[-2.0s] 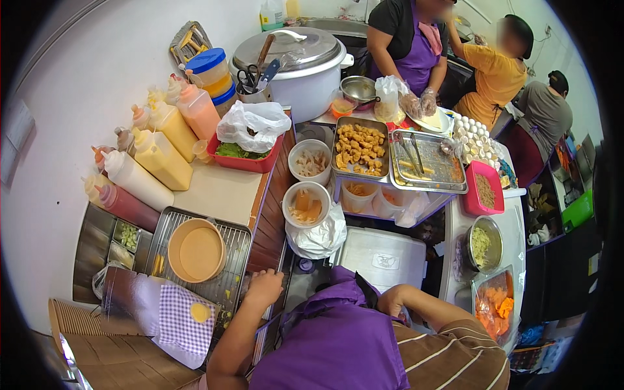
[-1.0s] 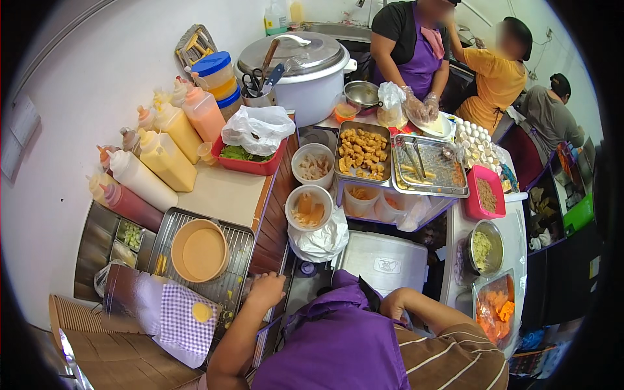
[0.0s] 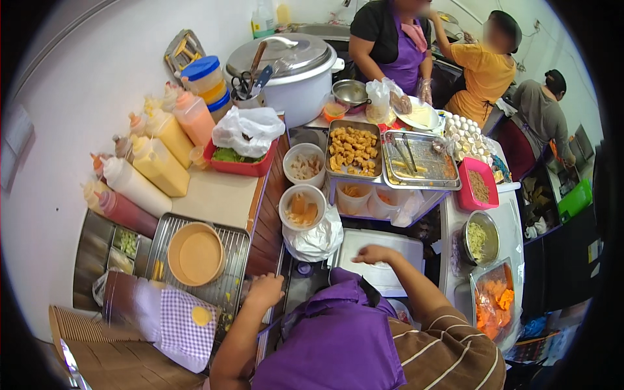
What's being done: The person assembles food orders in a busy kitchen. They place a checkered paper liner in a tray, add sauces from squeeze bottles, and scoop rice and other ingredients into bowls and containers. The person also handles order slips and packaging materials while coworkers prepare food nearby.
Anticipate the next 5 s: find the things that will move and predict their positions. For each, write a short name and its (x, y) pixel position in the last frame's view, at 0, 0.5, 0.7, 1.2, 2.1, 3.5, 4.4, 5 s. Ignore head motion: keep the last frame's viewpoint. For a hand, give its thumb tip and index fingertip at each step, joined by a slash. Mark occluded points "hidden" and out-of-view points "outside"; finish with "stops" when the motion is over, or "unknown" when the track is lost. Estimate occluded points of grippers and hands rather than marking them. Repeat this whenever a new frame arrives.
right hand: (353, 263)/(364, 263) (384, 311)/(386, 311) (383, 290)/(384, 286) (387, 301)/(389, 299) (384, 298)/(387, 295) stops

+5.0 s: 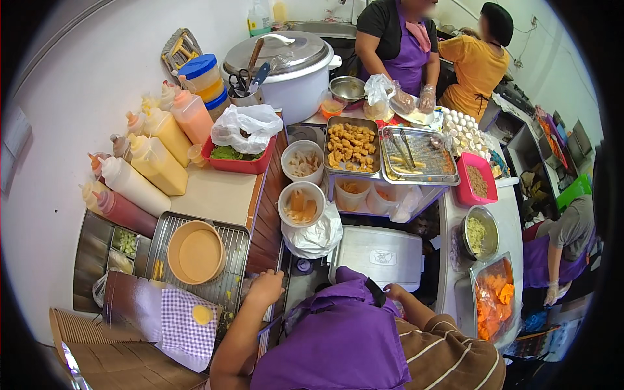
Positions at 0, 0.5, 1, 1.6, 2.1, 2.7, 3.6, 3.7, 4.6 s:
right hand: (383, 295)/(382, 291) (380, 296)/(383, 291) (379, 297)/(379, 298) (382, 298)/(381, 297) (383, 299)/(383, 298) (383, 300)/(384, 297) (383, 303)/(384, 298) (383, 303)/(383, 298) (444, 208)/(446, 194)

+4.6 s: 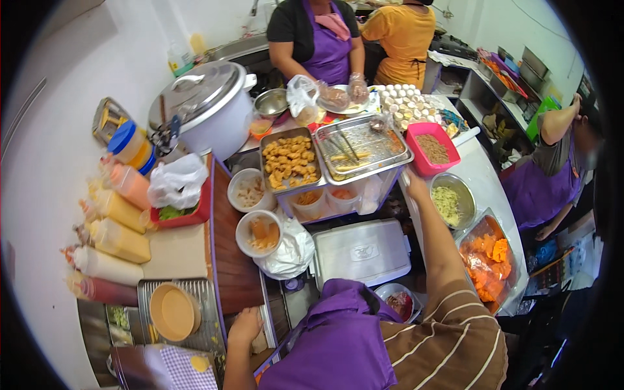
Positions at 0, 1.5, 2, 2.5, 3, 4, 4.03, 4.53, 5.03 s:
left hand: (263, 324)/(255, 313) (308, 361)/(308, 361) (371, 371)/(370, 371) (361, 369)/(359, 372) (351, 370)/(349, 372) unknown
right hand: (406, 188)/(404, 174) (345, 261)/(335, 263) (299, 254)/(303, 251) (221, 331)/(217, 322) (198, 245)/(194, 239) (205, 244)/(197, 237) (204, 245)/(196, 238) (204, 252)/(196, 244) (187, 299)/(178, 282)

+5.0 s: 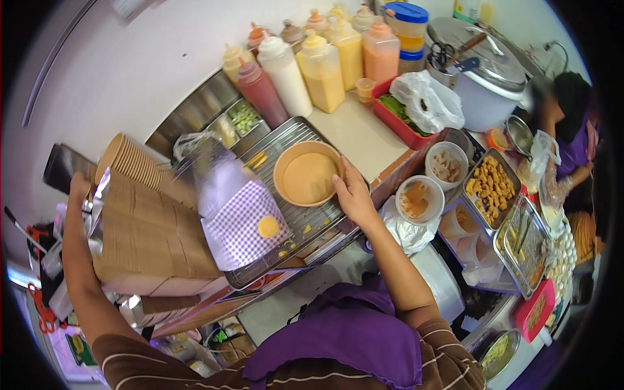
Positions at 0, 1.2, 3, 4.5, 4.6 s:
round kraft paper bowl: (308, 174) (289, 155) (292, 211) hidden hidden
takeout box with checkered liner: (240, 215) (236, 221) (214, 190) stops
foil-lined kraft takeout box: hidden (70, 325) (204, 372) (302, 164) (302, 164)
right hand: (335, 178)/(344, 158) (291, 215)/(292, 206) (321, 189)/(318, 179) (354, 356)/(354, 357) (354, 352)/(354, 354)

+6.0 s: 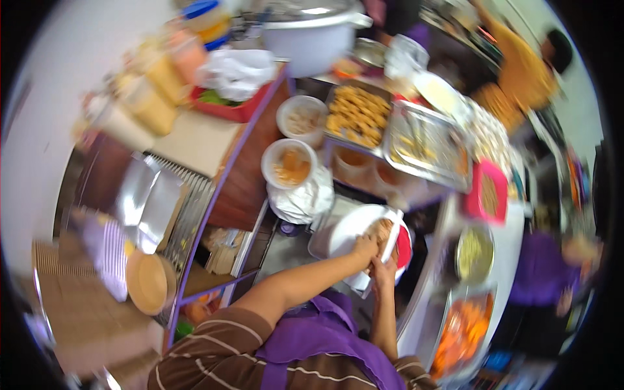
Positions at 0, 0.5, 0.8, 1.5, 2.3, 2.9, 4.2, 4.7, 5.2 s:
red and white rice bucket: (369, 244) (379, 236) stops
white lid with red knob: (367, 240) (379, 229) (380, 230) (414, 137) stops
red and brown patterned cloth: (390, 242) (281, 190) (205, 138) stops
pink rice scoop: hidden hidden hidden (377, 210) (367, 218) (382, 217) (354, 240) (388, 234) (407, 224)
left hand: (375, 256)/(377, 242) (279, 191)/(276, 190) (202, 149)/(199, 136) (250, 240)/(252, 218) (286, 250)/(287, 233) (345, 256)/(338, 250) (346, 260)/(339, 245) (319, 253)/(315, 237) (184, 257)/(177, 239)
right hand: (374, 256)/(376, 256) (409, 245)/(422, 235) (373, 230)/(385, 218) (413, 122)/(422, 119) (363, 219)/(366, 220) (376, 223)/(382, 224) (351, 257)/(352, 256) (385, 233)/(383, 238) (424, 226)/(416, 219)

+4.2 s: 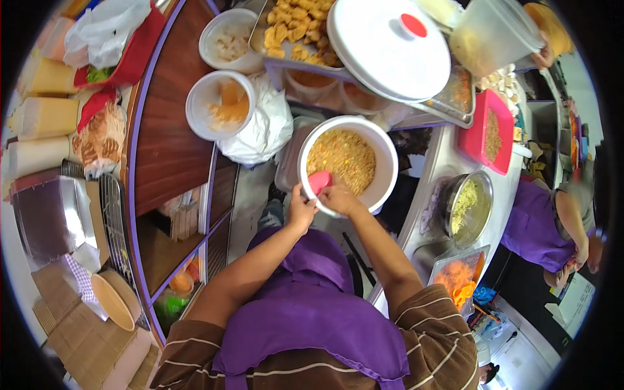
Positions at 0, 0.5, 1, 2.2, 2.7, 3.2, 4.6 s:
white lid with red knob: (389, 44) (389, 44) (389, 44) (389, 44) (389, 44) (389, 44) (345, 165)
pink rice scoop: (319, 182) (361, 175) (384, 172) (65, 250) (78, 248) (168, 199) hidden
clear plastic pitcher: (492, 37) (492, 37) (492, 37) (492, 37) (492, 37) (492, 37) (488, 114)
left hand: (314, 204)/(303, 187) (278, 208)/(270, 187) (121, 291)/(108, 276) (126, 282)/(104, 270) (130, 284)/(105, 272) (128, 271)/(99, 249) (360, 175)/(368, 163)
right hand: (319, 200)/(321, 197) (358, 169)/(357, 174) (408, 167)/(396, 155) (64, 204)/(75, 205) (82, 229)/(91, 213) (191, 162)/(223, 130) (542, 137)/(557, 122)

